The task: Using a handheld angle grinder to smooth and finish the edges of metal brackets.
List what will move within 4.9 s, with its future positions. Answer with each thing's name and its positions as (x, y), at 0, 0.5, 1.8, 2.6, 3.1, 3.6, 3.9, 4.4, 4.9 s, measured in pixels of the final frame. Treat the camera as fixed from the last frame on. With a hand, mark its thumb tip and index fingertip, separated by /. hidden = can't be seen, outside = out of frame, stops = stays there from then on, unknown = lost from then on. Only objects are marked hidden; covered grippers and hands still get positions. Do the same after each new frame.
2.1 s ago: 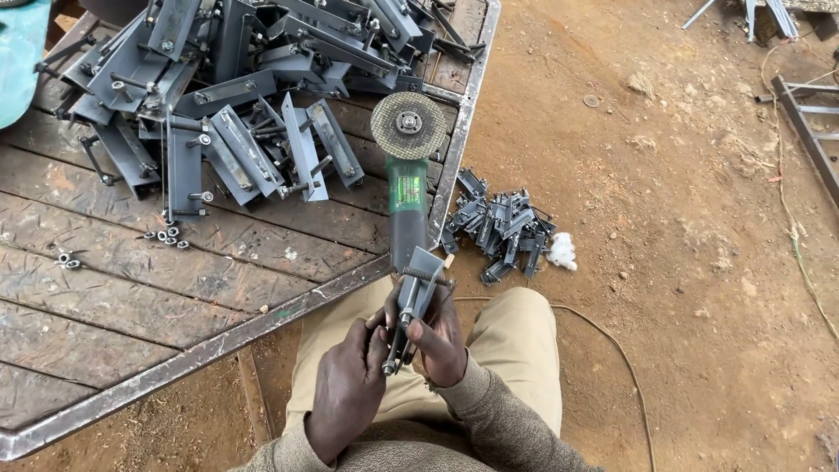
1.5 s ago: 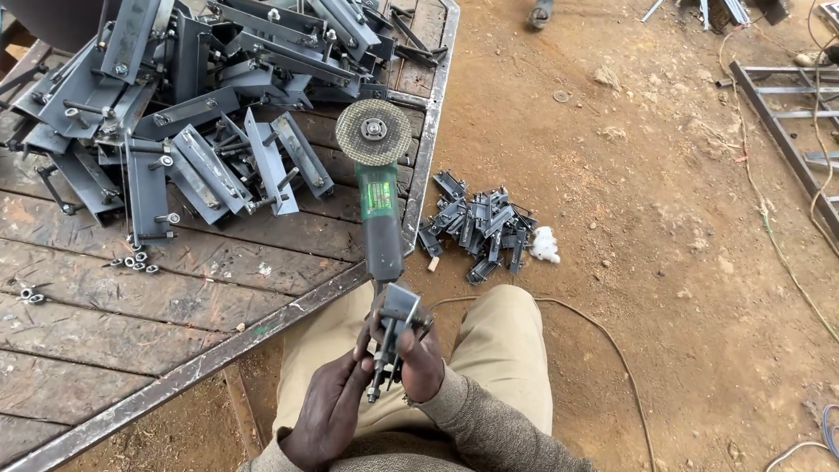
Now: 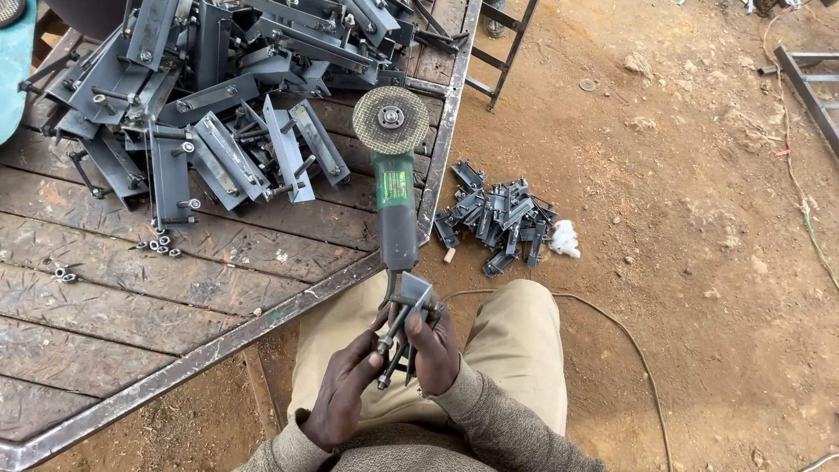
grey angle bracket with bolts: (409, 319) (409, 319) (403, 322) (388, 335) (396, 334) (390, 341) (381, 326) (357, 315) (286, 336)
thin metal strap with two bolts: hidden hidden hidden hidden hidden hidden hidden (427, 307) (400, 307)
left hand: (380, 350)/(388, 364) (386, 339)/(377, 384) (386, 357)/(376, 375) (381, 349)/(393, 352) (367, 342)/(359, 383) (384, 337)/(406, 315) (385, 290)/(395, 313) (360, 281)/(360, 311) (281, 305)/(291, 329)
right hand: (411, 317)/(389, 312) (414, 309)/(387, 320) (404, 320)/(386, 314) (382, 340)/(370, 320) (394, 344)/(379, 324) (417, 287)/(361, 291) (410, 284)/(392, 282) (420, 277)/(417, 293) (393, 272)/(390, 278)

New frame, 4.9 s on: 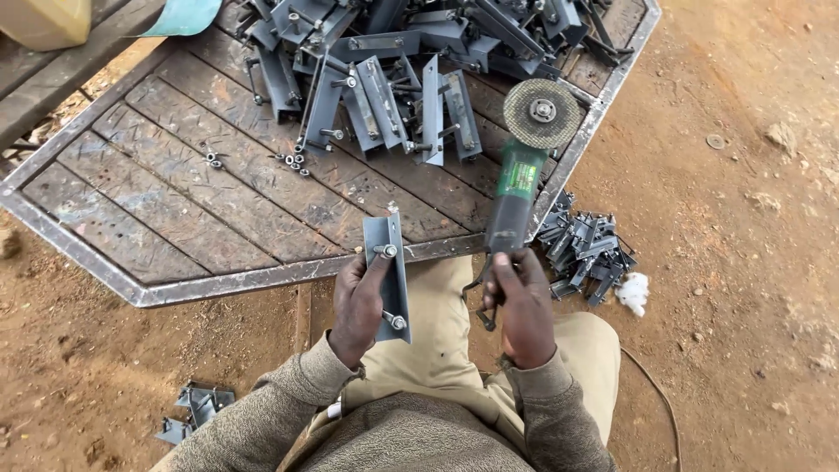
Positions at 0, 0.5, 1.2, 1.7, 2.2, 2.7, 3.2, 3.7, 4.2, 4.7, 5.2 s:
grey angle bracket with bolts: (387, 278) (392, 309) (427, 251) (451, 261) (428, 230) (403, 213) (380, 207) (364, 187) stops
thin metal strap with two bolts: (486, 291) (336, 184) (282, 207) stops
grey angle bracket with bolted strap: (431, 111) (431, 111) (431, 111) (431, 111) (431, 111) (431, 111) (431, 111) (431, 111) (439, 104) (449, 154) (461, 166)
left hand: (389, 249)/(391, 274) (394, 282)/(403, 303) (427, 226)/(429, 248) (447, 236)/(440, 259) (420, 215)/(413, 239) (398, 201)/(391, 222) (369, 187)/(347, 182) (408, 211)/(409, 210) (402, 206)/(412, 214) (420, 171)/(423, 186) (443, 177)/(427, 179)
right hand: (503, 256)/(497, 260) (365, 188)/(343, 155) (454, 250)/(441, 248) (469, 265)/(449, 257) (445, 270)/(438, 265) (439, 272)/(430, 267) (435, 272)/(429, 263) (435, 159)/(454, 147) (452, 147)/(448, 150) (469, 192)/(466, 196) (480, 192)/(476, 198)

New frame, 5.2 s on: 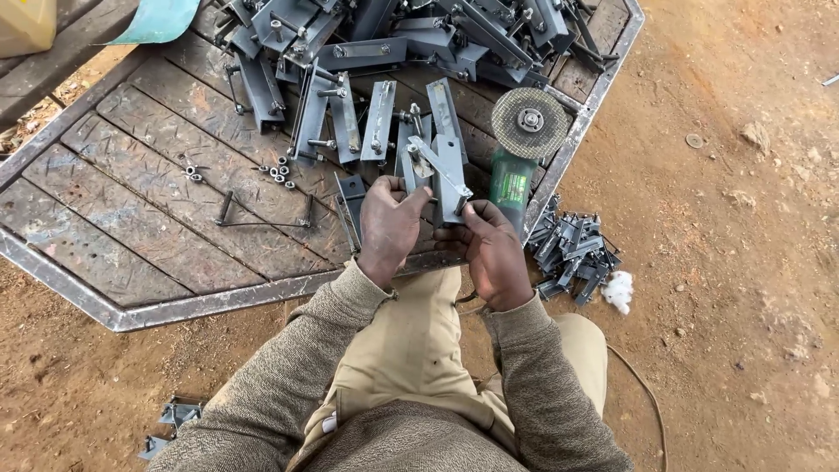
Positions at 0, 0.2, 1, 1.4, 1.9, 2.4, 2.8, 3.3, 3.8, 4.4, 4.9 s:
grey angle bracket with bolted strap: (447, 178) (438, 172) (440, 178) (440, 176) (433, 170) (425, 167) (432, 162) (442, 172) (473, 207) (493, 215) (508, 204)
left hand: (429, 191)/(413, 192) (411, 187)/(403, 188) (396, 148)/(388, 188) (401, 146)/(391, 179) (396, 139)/(378, 172) (390, 154)/(395, 185) (389, 147)/(382, 149) (415, 155)/(423, 156) (452, 166)/(467, 170) (474, 178)/(473, 199) (503, 200)/(509, 187)
right hand: (467, 205)/(463, 212) (457, 207)/(451, 212) (459, 207)/(444, 208) (451, 207)/(439, 212) (447, 196)/(433, 203) (451, 179)/(441, 192) (452, 198)/(445, 201) (442, 218)/(447, 224) (467, 261)/(486, 242) (512, 221)/(511, 213) (505, 229)/(537, 184)

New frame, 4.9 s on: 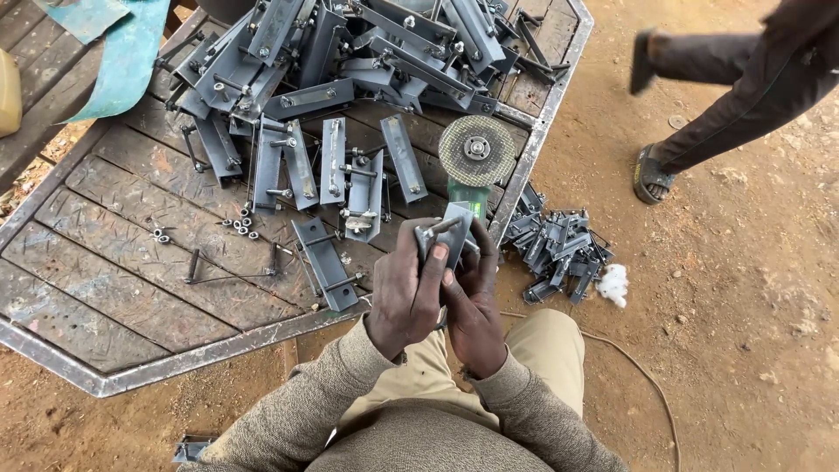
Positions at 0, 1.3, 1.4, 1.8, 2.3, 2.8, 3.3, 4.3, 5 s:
grey angle bracket with bolted strap: (446, 245) (440, 262) (436, 258) (437, 268) (413, 266) (414, 264) (421, 277) stops
left hand: (437, 245)/(445, 229) (423, 220)/(432, 228) (412, 223)/(432, 235) (448, 235)/(451, 257) (415, 243)/(453, 230) (425, 239)/(441, 232) (445, 245)/(451, 243) (397, 237)/(436, 223) (435, 239)/(450, 243)
right hand: (444, 271)/(475, 220) (441, 279)/(471, 222) (437, 282)/(463, 226) (445, 280)/(448, 238) (467, 262)/(445, 232) (427, 277)/(437, 272) (454, 260)/(426, 264) (492, 248)/(470, 234) (460, 261)/(455, 238)

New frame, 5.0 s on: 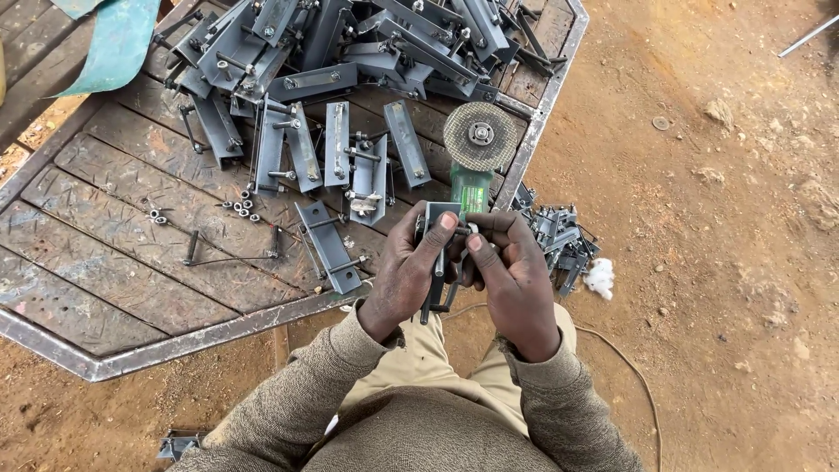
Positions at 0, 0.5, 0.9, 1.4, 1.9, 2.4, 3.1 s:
left hand: (451, 216)/(463, 222) (447, 222)/(453, 227) (467, 232)/(464, 245) (460, 236)/(464, 242) (458, 240)/(462, 245) (458, 243)/(457, 251) (462, 245)/(464, 252)
right hand: (474, 238)/(468, 217) (468, 239)/(464, 237) (485, 224)/(473, 272) (484, 236)/(464, 278) (479, 248)/(462, 265) (467, 259)/(459, 263) (470, 263)/(461, 264)

